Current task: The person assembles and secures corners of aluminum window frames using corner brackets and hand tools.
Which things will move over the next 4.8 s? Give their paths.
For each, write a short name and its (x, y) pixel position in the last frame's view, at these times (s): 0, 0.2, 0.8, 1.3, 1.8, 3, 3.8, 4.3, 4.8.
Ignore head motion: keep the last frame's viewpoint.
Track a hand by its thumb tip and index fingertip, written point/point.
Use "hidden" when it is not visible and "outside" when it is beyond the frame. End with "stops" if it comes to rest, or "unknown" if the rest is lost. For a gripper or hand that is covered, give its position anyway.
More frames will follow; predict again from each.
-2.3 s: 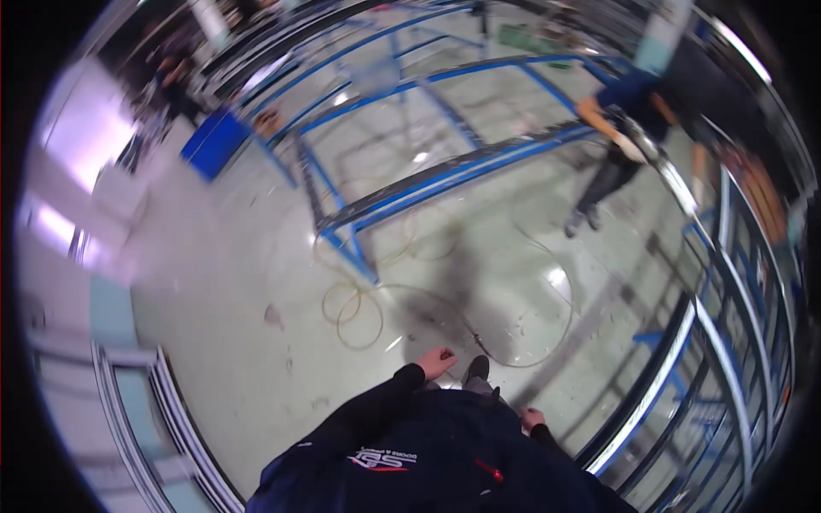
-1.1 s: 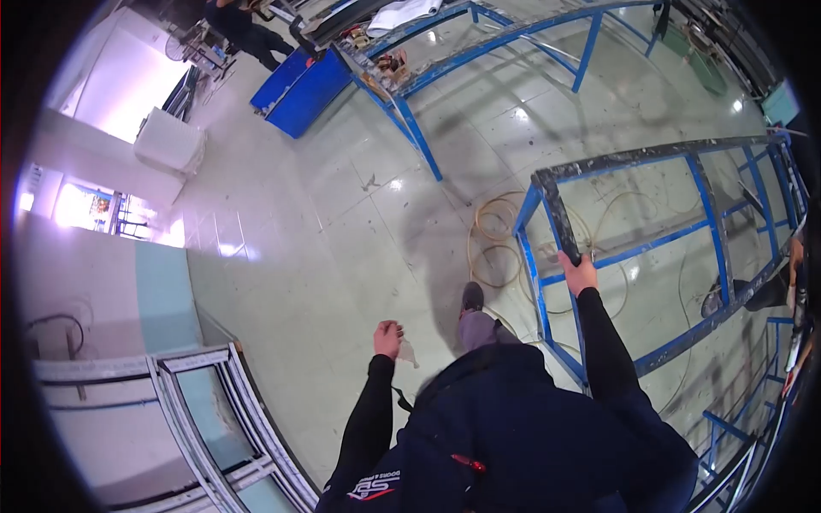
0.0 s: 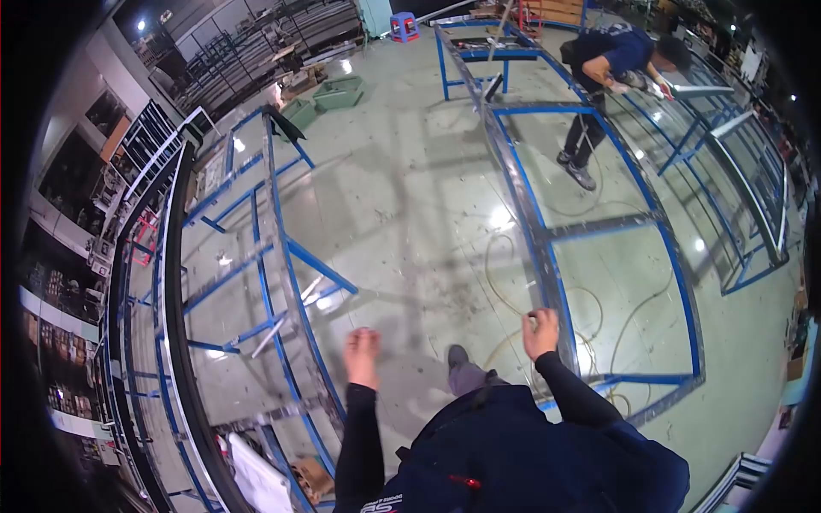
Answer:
black cloth rag: (285, 124) (285, 124) (285, 124) (285, 124) (279, 124) (394, 33) (382, 57) (360, 101) (384, 187)
left hand: (364, 332)/(367, 333) (381, 284)/(385, 288) (308, 130)/(310, 135) (265, 103)/(269, 112) (257, 110)/(256, 116) (388, 14)/(385, 16) (390, 23)/(390, 27) (350, 59)/(348, 64) (365, 140)/(369, 148)
right hand: (528, 318)/(532, 317) (419, 258)/(422, 255) (456, 194)/(461, 199) (405, 109)/(409, 113) (385, 71)/(389, 74) (388, 12)/(392, 15) (366, 34)/(367, 36) (349, 67)/(342, 81) (343, 140)/(348, 147)

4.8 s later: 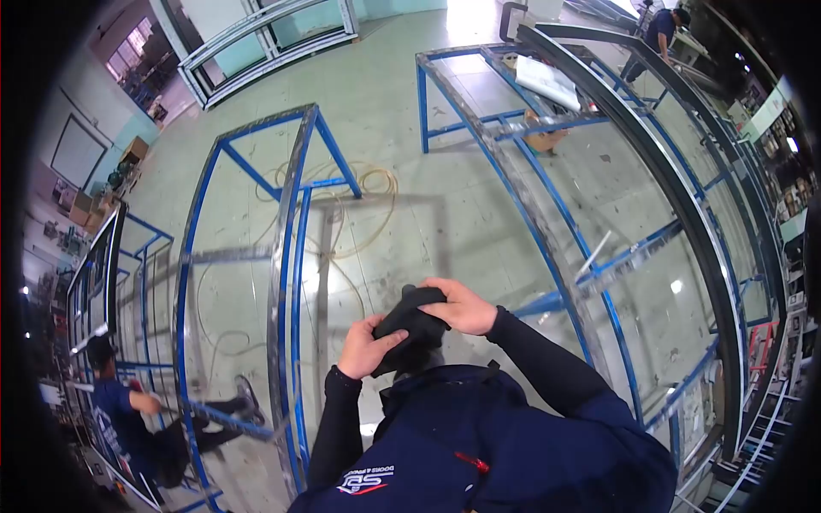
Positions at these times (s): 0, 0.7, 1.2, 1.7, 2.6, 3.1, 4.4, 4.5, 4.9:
black cloth rag: (413, 327) (399, 73) (314, 43) (242, 91) (144, 204) (140, 215) (138, 211) stops
left hand: (403, 337)/(399, 326) (376, 48)/(381, 52) (297, 30)/(302, 33) (222, 80)/(228, 78) (130, 188)/(128, 189) (127, 203)/(130, 207) stops
right hand: (421, 307)/(417, 302) (387, 39)/(383, 45) (299, 27)/(300, 32) (261, 37)/(262, 39) (209, 118)/(208, 118) (134, 167)/(137, 166) (135, 175)/(138, 174) stops

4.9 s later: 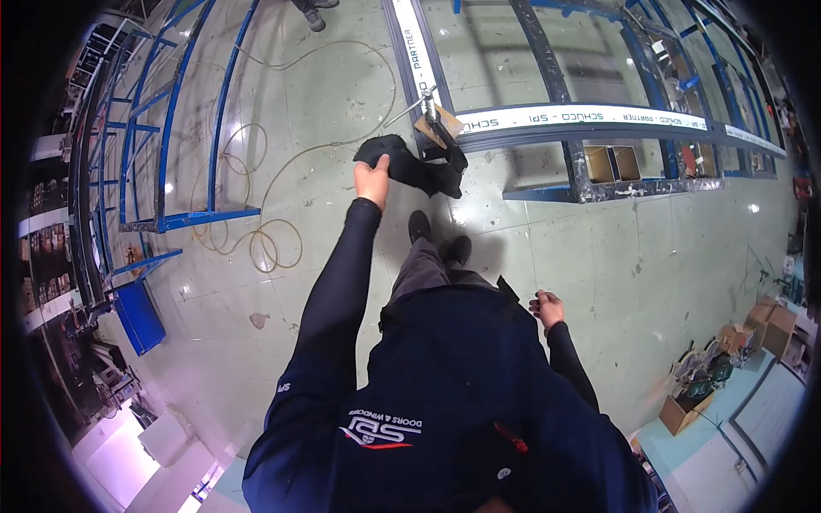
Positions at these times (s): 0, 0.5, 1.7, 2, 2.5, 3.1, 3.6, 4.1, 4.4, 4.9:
black cloth rag: (408, 167) (422, 151) (415, 161) (426, 155) (446, 175) (426, 168) (442, 167) (433, 175) (419, 157) (435, 168)
left hand: (385, 156)/(385, 150) (423, 160)/(418, 149) (408, 146)/(404, 149) (418, 148)/(409, 146) (419, 146)/(409, 147) (427, 160)/(415, 157) (423, 156)/(415, 156) (418, 154)/(413, 148) (422, 164)/(416, 154) (418, 151)/(403, 152)
right hand: (540, 290)/(535, 294) (535, 309)/(531, 313) (544, 299)/(537, 306) (543, 296)/(537, 302) (540, 304)/(536, 309) (536, 298)/(532, 303) (532, 300)/(528, 304) (531, 308)/(527, 313) (535, 294)/(530, 300) (534, 305)/(531, 310)

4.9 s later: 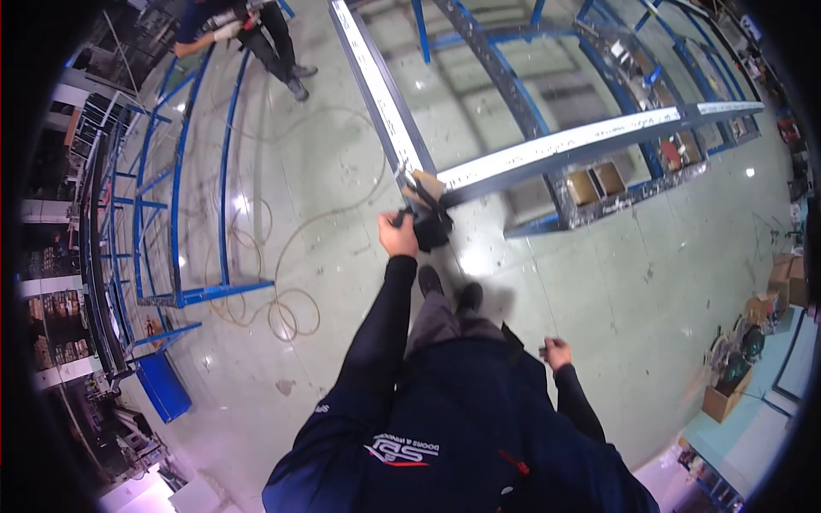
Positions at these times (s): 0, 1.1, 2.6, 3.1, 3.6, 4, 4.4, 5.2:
left hand: (409, 214)/(395, 217) (419, 227)/(413, 219) (410, 218)/(403, 216) (415, 220)/(402, 215) (415, 218)/(404, 214) (398, 218)/(387, 212) (413, 209)/(402, 205) (414, 208)/(405, 209)
right hand: (546, 336)/(544, 341) (543, 333)/(542, 337) (546, 321)/(545, 323) (547, 329)/(546, 333) (548, 325)/(547, 327) (545, 326)/(544, 329) (540, 328)/(539, 331) (539, 322)/(538, 323)

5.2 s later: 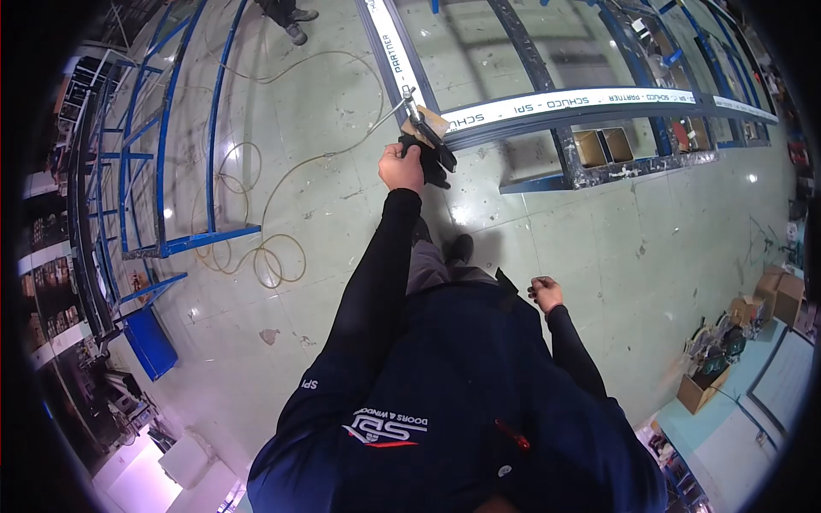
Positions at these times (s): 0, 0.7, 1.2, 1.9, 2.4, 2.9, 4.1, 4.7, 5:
black cloth rag: (427, 162) (336, 149) (343, 131) (395, 193) (409, 189) (400, 144) (388, 148) (389, 155) (394, 156)
left hand: (414, 147)/(403, 148) (312, 137)/(310, 132) (330, 115)/(332, 116) (373, 97)/(369, 103) (323, 66)/(325, 65) (331, 71)/(333, 68) (388, 12)/(390, 10) (407, 23)/(402, 22) (408, 23)/(403, 23)
right hand: (533, 280)/(532, 281) (392, 212)/(399, 194) (327, 165)/(354, 149) (403, 202)/(408, 198) (410, 152)/(410, 157) (422, 170)/(424, 170) (417, 153)/(424, 161) (416, 161)/(417, 175) (416, 168)/(425, 171)

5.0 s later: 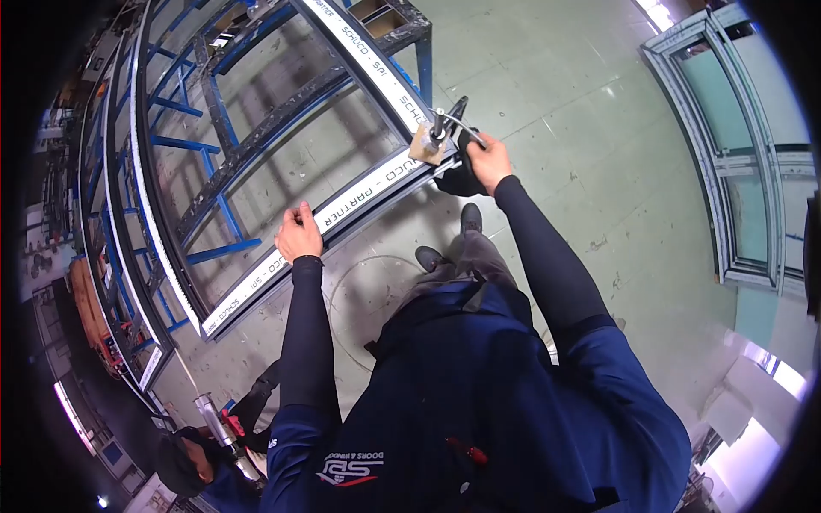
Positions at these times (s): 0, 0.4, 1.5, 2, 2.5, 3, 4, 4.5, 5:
black cloth rag: (462, 173) (443, 184) (448, 183) (436, 199) (447, 198) (467, 187) (255, 360) (225, 353) (210, 339)
left hand: (305, 203)/(303, 215) (305, 203)/(302, 215) (306, 204)/(303, 215) (286, 235)/(273, 236) (387, 355)/(382, 356) (393, 334)/(395, 336) (266, 356)/(256, 355) (225, 351)/(226, 351) (203, 342)/(204, 345)
right hand: (471, 145)/(468, 140) (454, 142)/(457, 144) (458, 151)/(458, 146) (463, 139)/(463, 138) (463, 168)/(469, 165) (469, 171)/(471, 166) (248, 357)/(250, 355) (225, 303)/(218, 289) (299, 254)/(307, 241)

